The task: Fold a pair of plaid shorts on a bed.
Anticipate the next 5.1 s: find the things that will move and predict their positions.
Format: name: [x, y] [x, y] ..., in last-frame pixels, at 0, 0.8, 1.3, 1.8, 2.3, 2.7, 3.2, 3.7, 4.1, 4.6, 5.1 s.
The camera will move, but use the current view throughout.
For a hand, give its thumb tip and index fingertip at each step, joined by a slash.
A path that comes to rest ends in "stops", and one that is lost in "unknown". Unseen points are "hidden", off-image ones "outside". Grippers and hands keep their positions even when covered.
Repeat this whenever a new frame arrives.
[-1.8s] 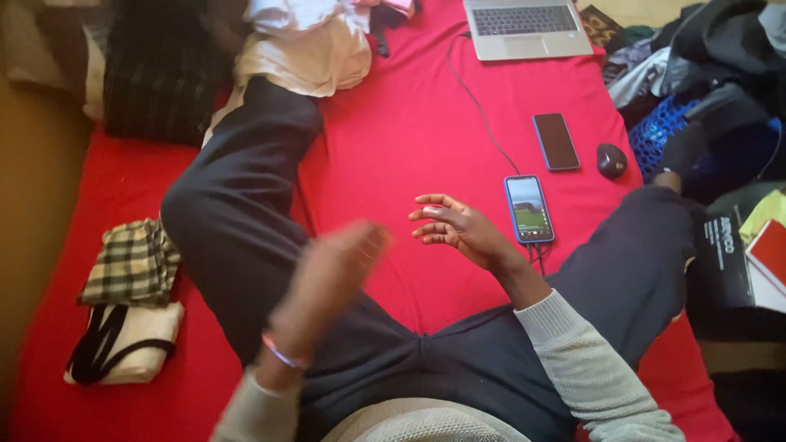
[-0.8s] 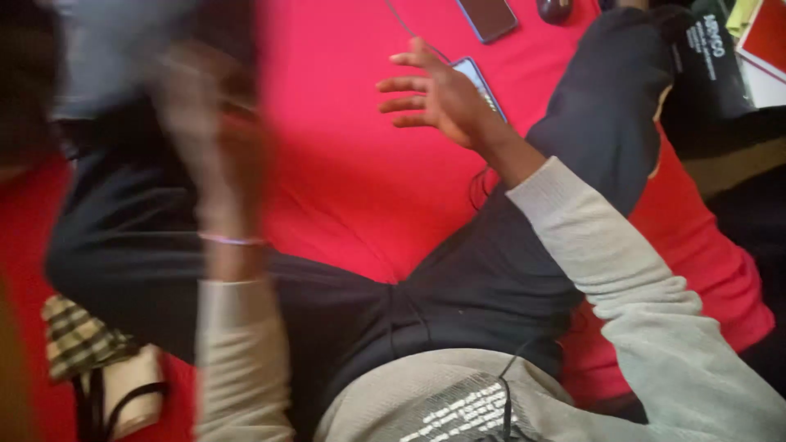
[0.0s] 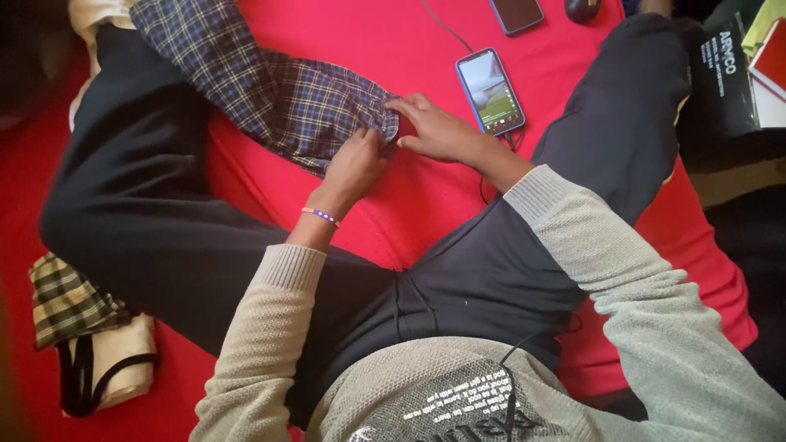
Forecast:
blue plaid shorts: [280, 92] [291, 84] [356, 87] [301, 19] [353, 64] [348, 75] [352, 94] [356, 96] [355, 98] stops
left hand: [382, 157]/[374, 141] [253, 109]/[260, 81] [157, 109]/[152, 81] outside [253, 123]/[252, 112] [304, 155]/[301, 154] [354, 156]/[341, 152] [372, 166]/[357, 156] [358, 158]/[351, 153] [352, 165]/[356, 171] [355, 170]/[345, 166]
right hand: [400, 144]/[388, 102] [406, 94]/[405, 85] outside outside [453, 114]/[456, 94] [408, 171]/[408, 157] [397, 173]/[410, 159] [394, 174]/[380, 151] [418, 169]/[400, 157] [394, 181]/[388, 156] [396, 178]/[404, 154]

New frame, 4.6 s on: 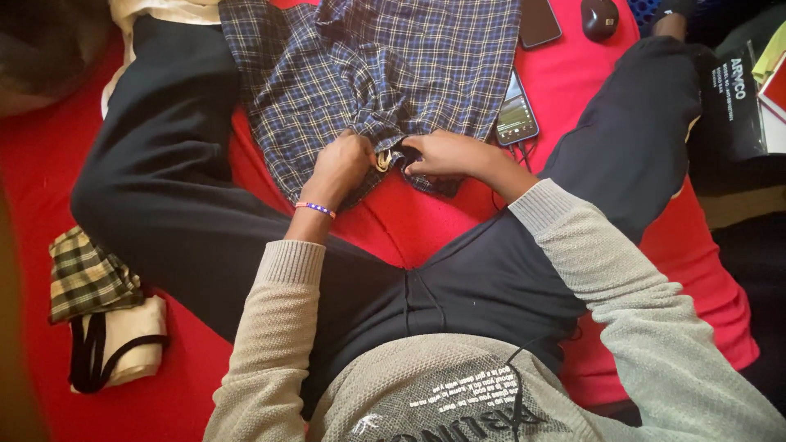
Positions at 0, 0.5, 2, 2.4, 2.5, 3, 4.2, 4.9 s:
blue plaid shorts: [371, 86] [370, 89] hidden [350, 115] [370, 140] [384, 133] [349, 163] [361, 154]
right hand: [407, 172]/[402, 147] [408, 169]/[419, 146] unknown

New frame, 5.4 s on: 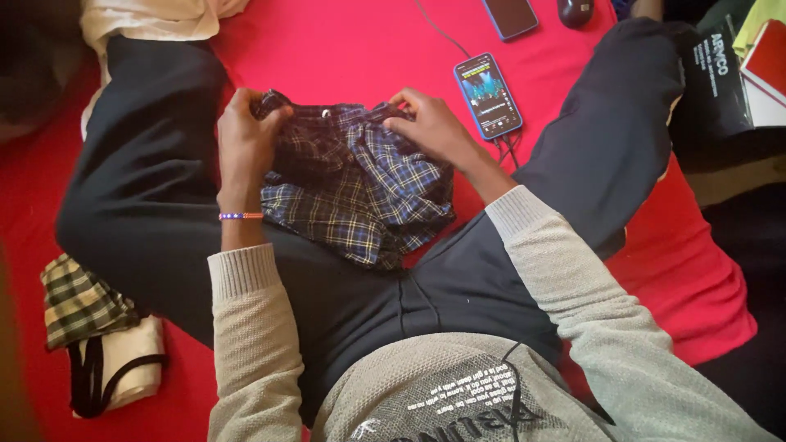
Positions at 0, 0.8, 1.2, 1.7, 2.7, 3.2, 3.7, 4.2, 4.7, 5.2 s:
blue plaid shorts: [350, 178] [344, 155] [346, 179] [354, 169] [354, 167] [330, 180] [337, 182] [339, 184] [343, 188] [347, 189]
left hand: [288, 109]/[263, 101] [212, 68]/[202, 93] [289, 86]/[272, 90] [289, 95]/[272, 74] [252, 120]/[236, 112] [252, 126]/[245, 113] [252, 126]/[244, 116] [250, 127]/[244, 119] [327, 147]/[334, 129] [299, 157]/[299, 137]
right hand: [387, 122]/[391, 108] [453, 64]/[455, 65] [370, 143]/[379, 136] [384, 121]/[378, 101] [468, 69]/[472, 63] [356, 107]/[362, 77] [362, 151]/[356, 130] [378, 143]/[382, 123] [369, 156]/[354, 130] [376, 151]/[378, 124]

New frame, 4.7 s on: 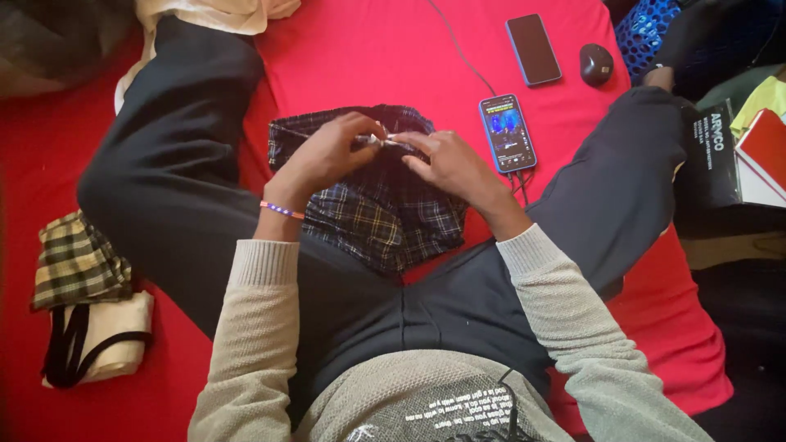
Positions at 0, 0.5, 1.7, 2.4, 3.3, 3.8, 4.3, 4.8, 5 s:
blue plaid shorts: [375, 190] [375, 192] [385, 180] [386, 160] [387, 204] stops
left hand: [369, 148]/[378, 133] [334, 155]/[336, 136] [296, 124]/[287, 116] [279, 85]/[278, 73] [412, 131]/[392, 125] [411, 134]/[400, 126] [405, 129]/[396, 117] stops
right hand: [404, 164]/[394, 138] [410, 161]/[416, 136] [495, 108]/[508, 98] [534, 85]/[549, 72] [429, 126]/[433, 117] [417, 138]/[418, 123] [417, 147]/[413, 121] [415, 149]/[417, 137] [415, 146]/[415, 131]

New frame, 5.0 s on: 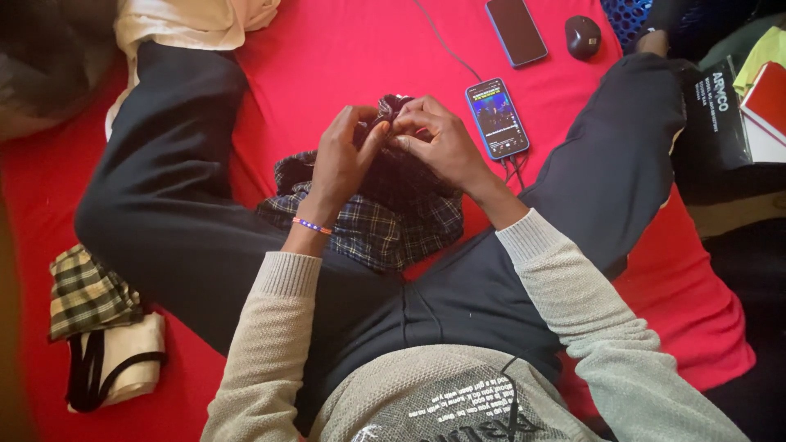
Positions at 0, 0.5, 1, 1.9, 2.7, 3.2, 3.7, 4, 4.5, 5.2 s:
blue plaid shorts: [378, 203] [379, 203] [379, 205] [377, 204] [341, 22] [370, 64] [368, 90] [370, 82] [365, 80] [364, 73]
left hand: [386, 126]/[374, 114] [391, 139]/[380, 117] [393, 143]/[383, 121] [396, 148]/[389, 124] unknown
right hand: [395, 142]/[394, 126] [399, 140]/[401, 121] [402, 147]/[400, 128] [405, 146]/[402, 126] [424, 20]/outside [422, 169]/[422, 161] [424, 182]/[424, 180] [417, 181]/[424, 168] [406, 173]/[391, 146] [399, 136]/[386, 129]

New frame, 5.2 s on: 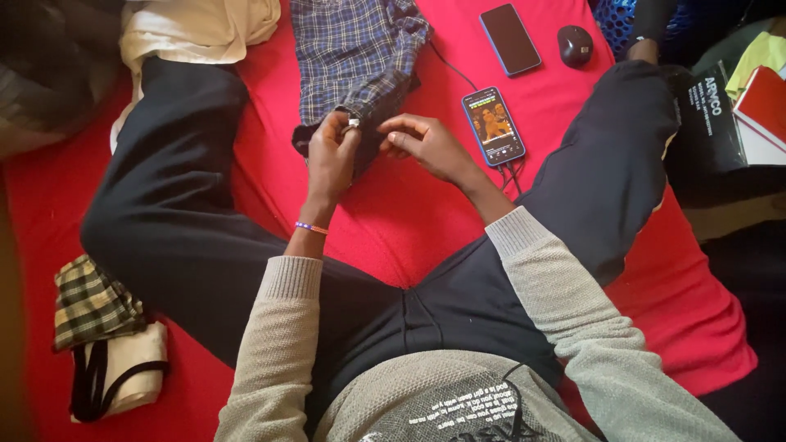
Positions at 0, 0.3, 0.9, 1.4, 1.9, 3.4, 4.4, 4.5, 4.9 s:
blue plaid shorts: [356, 76] [358, 95] [366, 103] [396, 112] [397, 110] stops
left hand: [355, 129]/[355, 122] [386, 160]/[405, 140] [419, 201]/[428, 183] [411, 211]/[415, 189] [408, 193]/[412, 189] [382, 150]/[380, 147] [390, 153]/[388, 149] [391, 154]/[388, 148] [396, 157]/[395, 144]
right hand: [392, 136]/[379, 130] [403, 124]/[406, 97] [400, 136]/[408, 105] [490, 144]/[494, 127] [467, 128]/[482, 113] [411, 178]/[411, 167] [411, 127]/[408, 149] stops

